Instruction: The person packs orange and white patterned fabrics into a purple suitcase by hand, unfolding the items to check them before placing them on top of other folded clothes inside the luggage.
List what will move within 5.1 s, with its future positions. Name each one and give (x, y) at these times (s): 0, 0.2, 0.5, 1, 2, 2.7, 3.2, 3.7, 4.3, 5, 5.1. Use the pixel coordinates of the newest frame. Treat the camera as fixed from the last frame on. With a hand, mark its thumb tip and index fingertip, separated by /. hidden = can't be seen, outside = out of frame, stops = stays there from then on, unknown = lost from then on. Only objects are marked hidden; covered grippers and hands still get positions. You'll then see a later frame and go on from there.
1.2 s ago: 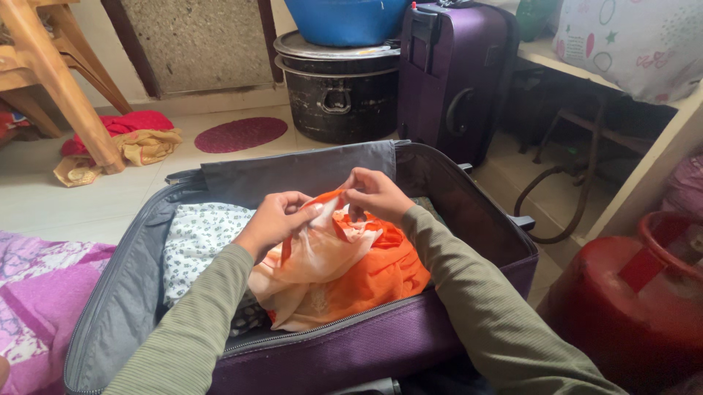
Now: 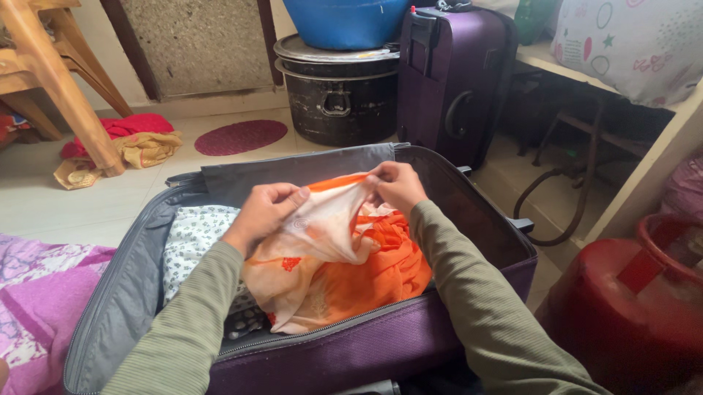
peach sheer scarf with orange border: (310, 244) (313, 236) (315, 262) (321, 248) (321, 223) (322, 273) (308, 251) (299, 235) (302, 232) (331, 224) (328, 216)
left hand: (308, 192)/(310, 200) (289, 187)/(291, 195) (311, 207)/(307, 204) (310, 192)/(307, 207) (229, 154)/(250, 163) (314, 215)/(315, 210) (230, 163)/(224, 164) (183, 157)/(190, 161) (190, 158)/(200, 168) (244, 212)/(260, 198) (231, 199)/(247, 188)
right hand: (369, 178)/(367, 180) (399, 169)/(399, 164) (362, 189)/(346, 187) (366, 181)/(375, 186) (418, 157)/(424, 158) (334, 222)/(335, 211) (359, 218)/(370, 218) (383, 164)/(378, 168) (388, 154)/(381, 159) (424, 141)/(406, 134) (427, 141)/(411, 136)

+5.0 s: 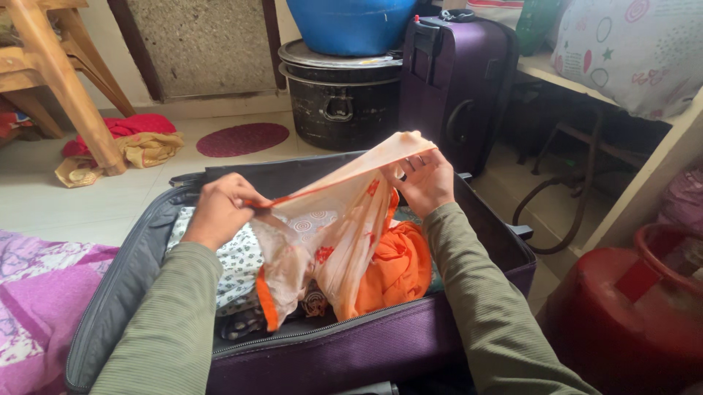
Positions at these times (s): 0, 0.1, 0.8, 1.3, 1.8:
peach sheer scarf with orange border: (335, 225) (333, 217) (311, 192) (304, 196) (298, 196)
left hand: (250, 211)/(267, 198) (238, 197)/(254, 187) (141, 158)/(164, 118) (119, 161)/(172, 146) (136, 160)/(171, 136)
right hand: (429, 146)/(411, 139) (432, 146)/(415, 141) (419, 143)/(399, 140) (411, 147)/(384, 145) (393, 156)/(401, 168)

